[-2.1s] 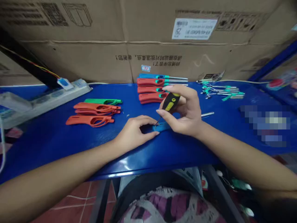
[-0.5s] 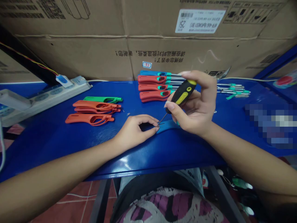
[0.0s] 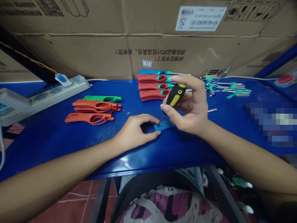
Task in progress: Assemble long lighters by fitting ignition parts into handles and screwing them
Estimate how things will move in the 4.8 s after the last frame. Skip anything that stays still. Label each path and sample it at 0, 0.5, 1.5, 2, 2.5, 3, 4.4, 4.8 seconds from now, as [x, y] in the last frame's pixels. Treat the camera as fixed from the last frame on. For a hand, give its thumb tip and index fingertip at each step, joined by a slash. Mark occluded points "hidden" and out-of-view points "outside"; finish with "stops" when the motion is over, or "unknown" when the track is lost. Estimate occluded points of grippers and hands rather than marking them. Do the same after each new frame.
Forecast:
black and yellow screwdriver: [173, 98] [167, 100] [162, 102] [163, 97] [175, 98] [167, 99] [173, 101] [172, 103]
blue long lighter: [170, 123] [169, 123] [170, 124] [174, 122] stops
right hand: [163, 109]/[170, 79] [159, 116]/[159, 82] [152, 117]/[145, 88] [168, 98]/[154, 75] [164, 101]/[162, 82] [172, 95]/[156, 81] [167, 104]/[158, 84] [170, 98]/[160, 87]

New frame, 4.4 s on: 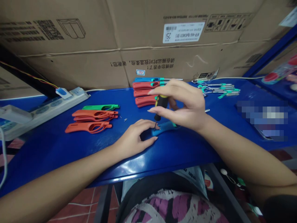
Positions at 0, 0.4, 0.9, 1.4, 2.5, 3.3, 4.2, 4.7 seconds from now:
black and yellow screwdriver: [161, 107] [160, 108] [155, 106] [154, 107] [160, 110] [154, 109] stops
right hand: [155, 110]/[147, 93] [157, 104]/[149, 95] [153, 109]/[145, 94] [160, 105]/[141, 95] [152, 119]/[145, 103] [155, 108]/[142, 94] [157, 108]/[144, 98] [156, 111]/[143, 101]

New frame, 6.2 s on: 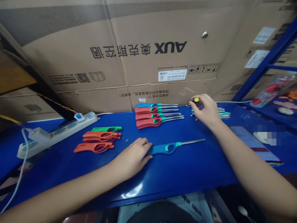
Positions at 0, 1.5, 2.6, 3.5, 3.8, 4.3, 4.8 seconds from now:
black and yellow screwdriver: [197, 102] [190, 116] [188, 116] [192, 113] [192, 112] [191, 112] [189, 114]
blue long lighter: [169, 148] [157, 114] [156, 113] [154, 114] stops
red handle shell half: [101, 134] [101, 134] [101, 134] [101, 134] [101, 134] [106, 135] [108, 130]
left hand: [151, 155]/[154, 147] [142, 116]/[143, 112] [142, 116]/[142, 112] [125, 121]/[123, 119] [115, 125]/[110, 126] [114, 138]/[112, 132] [116, 134]/[112, 130]
right hand: [191, 102]/[191, 100] [186, 119]/[184, 117] [185, 120]/[184, 119] [190, 115]/[188, 115] [187, 111]/[185, 111] [185, 112]/[183, 113] [183, 112]/[181, 113]

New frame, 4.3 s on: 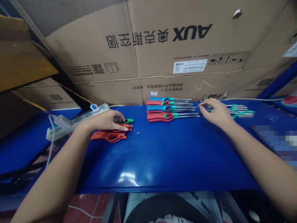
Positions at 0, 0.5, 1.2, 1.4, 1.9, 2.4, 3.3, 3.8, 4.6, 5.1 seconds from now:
black and yellow screwdriver: [208, 108] [207, 109] [208, 114] stops
red handle shell half: [120, 125] [121, 120] [166, 143] [167, 137] [175, 126] [173, 134] [169, 132] [172, 130] stops
red handle shell half: hidden [121, 122] [166, 146] [167, 140] [169, 137] [174, 146] [172, 143] [173, 143] [169, 142] [170, 141]
left hand: [127, 129]/[124, 123] [128, 125]/[125, 122] [171, 154]/[169, 138] [163, 144]/[165, 132] [160, 143]/[163, 124] [165, 144]/[167, 136] [165, 147]/[166, 144] [164, 146]/[164, 140] [159, 145]/[160, 142] [170, 135]/[171, 120]
right hand: [201, 107]/[199, 108] [199, 107]/[196, 108] [178, 147]/[176, 146] [181, 141]/[182, 139] [187, 122]/[188, 125] [183, 145]/[194, 143] [181, 139]/[178, 138] [211, 106]/[208, 106] [229, 101]/[227, 99] [183, 128]/[180, 126]

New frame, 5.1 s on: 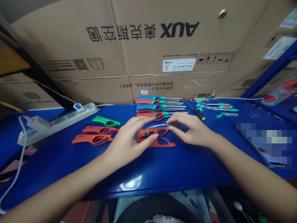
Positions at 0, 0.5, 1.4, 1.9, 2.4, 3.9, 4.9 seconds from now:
metal ignition tube with wires: [162, 126] [159, 139] [167, 132] [168, 129] [168, 127] [172, 144] [171, 143]
left hand: [156, 136]/[157, 121] [155, 143]/[158, 142] [154, 134]/[155, 132] [153, 133]/[153, 128] [154, 135]/[151, 129] [152, 141]/[155, 138] [152, 141]/[157, 139]
right hand: [170, 129]/[168, 127] [160, 144]/[159, 143] [172, 138]/[174, 134] [175, 133]/[175, 131] [174, 131]/[174, 130] [177, 144]/[177, 146] [184, 144]/[182, 150]

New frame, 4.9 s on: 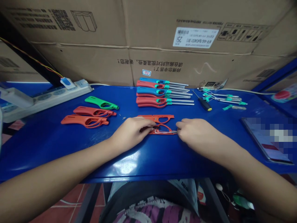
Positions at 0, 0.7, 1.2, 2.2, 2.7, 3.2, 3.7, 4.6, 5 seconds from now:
metal ignition tube with wires: [173, 132] [168, 131] [171, 130] [166, 131] [166, 130] [170, 131] [167, 132] [166, 132] [165, 132]
left hand: [153, 128]/[158, 127] [152, 129]/[157, 127] [152, 129]/[158, 127] [154, 127]/[156, 125] [153, 128]/[156, 126] [154, 128]/[156, 126] [154, 130]/[157, 128] [150, 140]/[159, 129] [153, 137]/[159, 132]
right hand: [187, 134]/[184, 140] [169, 132]/[165, 132] [175, 130]/[173, 127] [168, 133]/[167, 134] [169, 130]/[169, 132] [170, 137]/[170, 137] [169, 137]/[168, 138] [167, 132]/[165, 132] [164, 130]/[164, 131]

